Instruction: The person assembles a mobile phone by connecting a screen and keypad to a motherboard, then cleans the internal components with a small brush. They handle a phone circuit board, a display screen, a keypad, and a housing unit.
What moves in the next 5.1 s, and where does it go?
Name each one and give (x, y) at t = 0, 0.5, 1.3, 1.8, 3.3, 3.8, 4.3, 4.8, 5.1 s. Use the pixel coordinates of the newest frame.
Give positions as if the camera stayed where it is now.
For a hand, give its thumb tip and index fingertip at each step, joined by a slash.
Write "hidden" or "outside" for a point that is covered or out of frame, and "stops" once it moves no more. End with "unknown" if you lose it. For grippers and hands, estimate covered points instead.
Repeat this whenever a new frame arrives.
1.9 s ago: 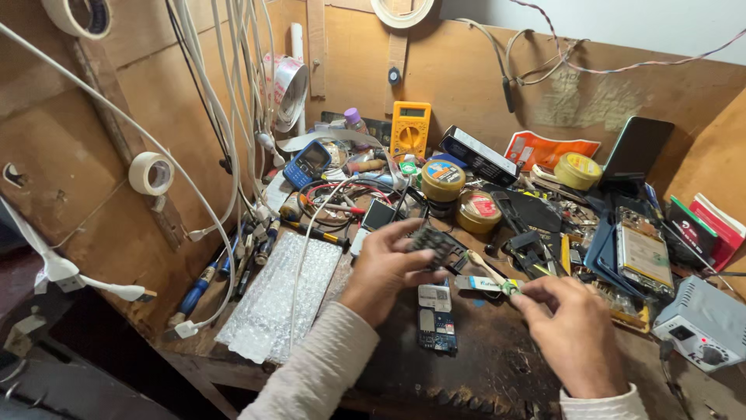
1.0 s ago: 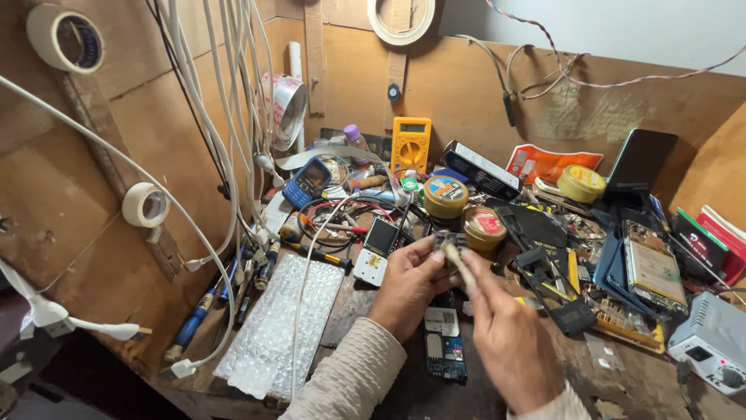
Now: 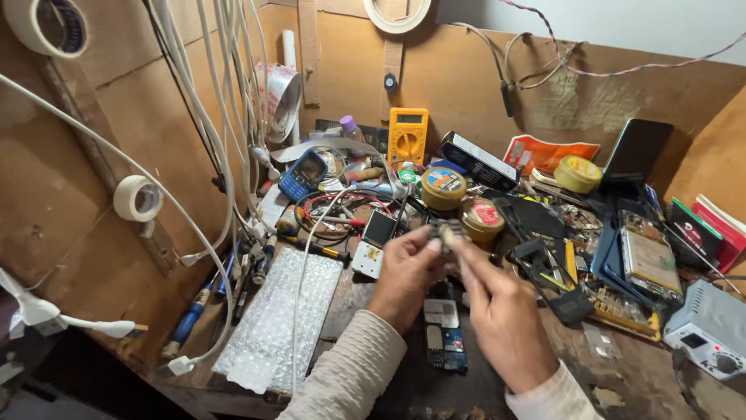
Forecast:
black phone keypad: (444, 239) (451, 239) (455, 251) (450, 246) (448, 249) (459, 254) (459, 240) (460, 252) (450, 250)
small green-handled brush: (459, 252) (466, 272) (468, 256) (470, 260) (472, 243) (515, 231) (494, 233) (491, 240) (466, 255)
left hand: (441, 239)/(454, 232) (446, 246)/(457, 235) (451, 253)/(462, 242) (446, 248)/(456, 242) (436, 244)/(451, 243) (450, 252)/(462, 251) (461, 252)/(464, 242) stops
right hand: (463, 267)/(456, 236) (463, 293)/(458, 249) (473, 281)/(472, 242) (468, 277)/(470, 238) (478, 262)/(472, 231) (510, 243)/(511, 223) (484, 249)/(486, 272) (496, 252)/(493, 225) (472, 275)/(468, 242)

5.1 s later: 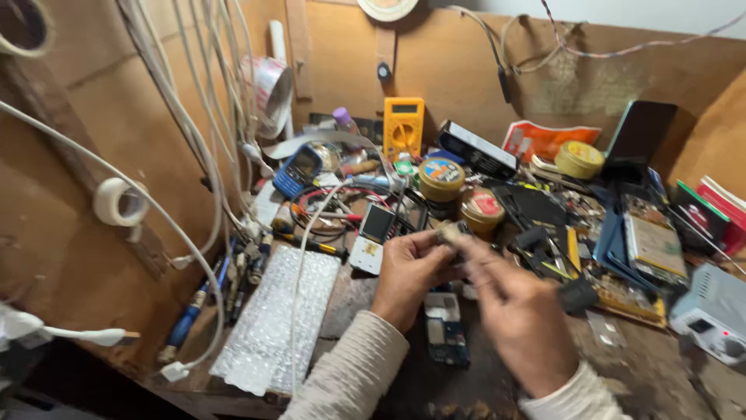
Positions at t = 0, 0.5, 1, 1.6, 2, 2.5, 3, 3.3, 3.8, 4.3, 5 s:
black phone keypad: (446, 243) (448, 240) (454, 247) (462, 252) (459, 255) (467, 257) (459, 259) (461, 262) (464, 262) (461, 253) (464, 255)
small green-handled brush: (463, 249) (460, 231) (473, 250) (481, 235) (480, 259) (476, 244) (468, 263) (475, 260) (488, 246) (478, 257) (491, 252)
left hand: (453, 244)/(464, 238) (450, 244)/(460, 237) (451, 248)/(462, 240) (457, 258)/(467, 247) (459, 259)/(470, 251) (465, 264)/(474, 259) (465, 262)/(473, 262) (461, 263)/(471, 260) (458, 261)/(467, 257) (457, 254)/(468, 251) (457, 257)/(465, 248)
right hand: (469, 268)/(464, 234) (470, 248)/(465, 221) (479, 273)/(474, 238) (486, 248)/(480, 220) (489, 275)/(485, 244) (488, 263)/(484, 240) (479, 278)/(469, 247) (483, 273)/(477, 244) (489, 253)/(487, 228) (488, 284)/(479, 252) (491, 271)/(488, 234)

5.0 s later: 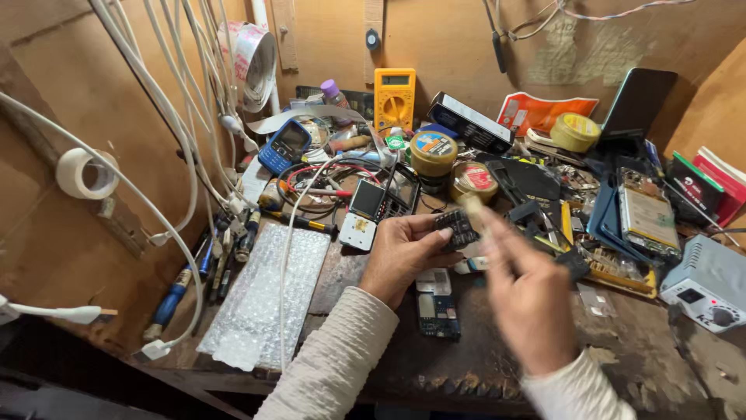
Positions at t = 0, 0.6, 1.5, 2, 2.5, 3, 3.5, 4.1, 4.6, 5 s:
black phone keypad: (456, 229) (458, 230) (445, 223) (436, 204) (448, 206) (452, 227) (447, 223) (436, 225) (436, 225) (436, 217)
small green-handled brush: (483, 224) (488, 229) (462, 221) (503, 221) (491, 197) (491, 198) (475, 230) (458, 247) (457, 239) (495, 253)
left hand: (449, 231)/(458, 222) (448, 235)/(459, 229) (435, 223)/(450, 218) (401, 193)/(432, 194) (387, 188)/(447, 198) (440, 218)/(453, 211) (436, 220)/(446, 207) (426, 215)/(437, 205) (425, 214)/(439, 206) (418, 207)/(431, 199)
right hand: (482, 243)/(479, 206) (491, 241)/(490, 215) (464, 245)/(461, 207) (506, 244)/(500, 246) (468, 211)/(467, 215) (469, 219)/(472, 220) (471, 242)/(469, 207) (455, 268)/(454, 220) (454, 256)/(452, 219) (498, 278)/(501, 241)

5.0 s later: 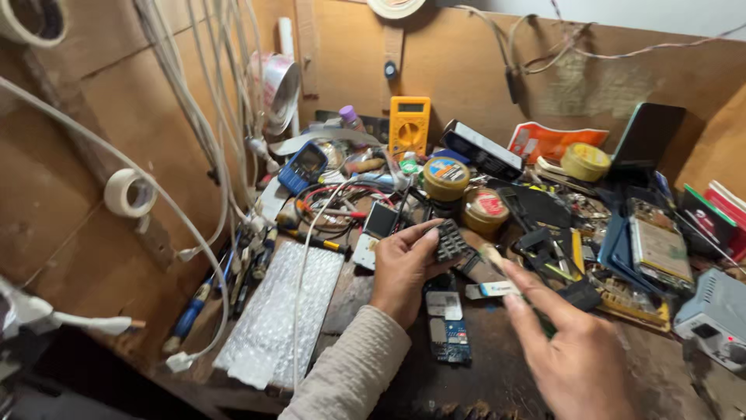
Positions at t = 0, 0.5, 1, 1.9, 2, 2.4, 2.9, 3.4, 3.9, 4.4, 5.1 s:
small green-handled brush: (509, 278) (469, 260) (485, 267) (469, 249) (483, 254) (480, 251) (490, 294) (473, 286) (495, 305) (493, 253) (486, 246)
left hand: (433, 231)/(445, 223) (438, 236)/(452, 226) (434, 235)/(444, 224) (438, 240)/(450, 230) (439, 242)/(450, 231) (439, 241)/(450, 230) (431, 236)/(442, 226) (437, 235)/(451, 227) (434, 231)/(448, 223) (452, 242)/(453, 219) (447, 244)/(459, 235)
right hand: (513, 302)/(514, 266) (461, 281)/(466, 237) (482, 286)/(483, 249) (471, 268)/(468, 231) (478, 261)/(474, 230) (474, 264)/(471, 224) (487, 305)/(486, 277) (471, 305)/(470, 269) (491, 323)/(489, 288) (476, 265)/(479, 270) (489, 256)/(483, 223)

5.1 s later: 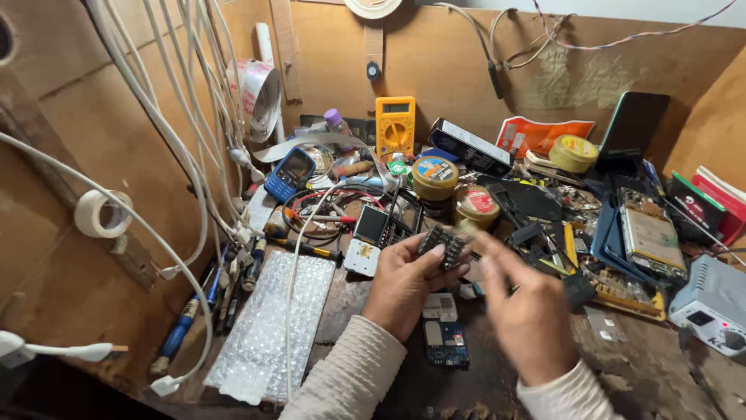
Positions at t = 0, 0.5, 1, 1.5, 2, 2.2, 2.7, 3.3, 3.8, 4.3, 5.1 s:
black phone keypad: (443, 246) (443, 247) (448, 250) (455, 251) (457, 254) (450, 257) (458, 253) (455, 261) (453, 255) (458, 252) (444, 249)
small green-handled brush: (481, 249) (479, 251) (481, 250) (489, 256) (486, 252) (473, 262) (489, 258) (477, 261) (477, 259) (507, 249) (538, 260)
left hand: (441, 247)/(454, 237) (440, 248)/(455, 237) (443, 253)/(458, 243) (447, 256)/(463, 242) (453, 259)/(467, 247) (453, 256)/(466, 247) (452, 257)/(466, 244) (455, 262)/(470, 251) (451, 257)/(465, 244) (451, 256)/(469, 249) (425, 231)/(449, 233)
right hand: (485, 259)/(477, 225) (476, 263)/(468, 231) (480, 265)/(474, 235) (489, 270)/(486, 238) (485, 266)/(480, 237) (471, 276)/(466, 243) (489, 275)/(486, 243) (474, 277)/(470, 247) (477, 275)/(475, 245) (508, 263)/(508, 240) (529, 265)/(540, 243)

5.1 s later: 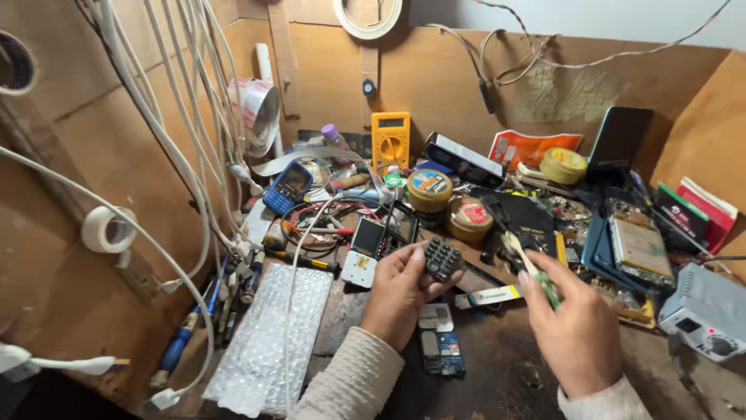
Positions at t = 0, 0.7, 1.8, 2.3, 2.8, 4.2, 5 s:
black phone keypad: (441, 259) (467, 270) (544, 281) (542, 279) (528, 276) (449, 256) (451, 262)
small green-handled brush: (532, 270) (533, 297) hidden hidden hidden hidden hidden
black phone front housing: (400, 229) (400, 229) (405, 225) (441, 226) (447, 238) stops
left hand: (422, 242)/(445, 243) (454, 257)/(450, 236) (463, 311)/(462, 258) (449, 217)/(440, 208) (425, 219)/(462, 213) (424, 228)/(446, 211) (423, 228)/(442, 209)
right hand: (523, 274)/(533, 253) (512, 293)/(529, 260) (537, 287)/(548, 283) (532, 288)/(544, 282) (531, 286)/(535, 283) (465, 282)/(453, 258) (467, 266)/(465, 239)

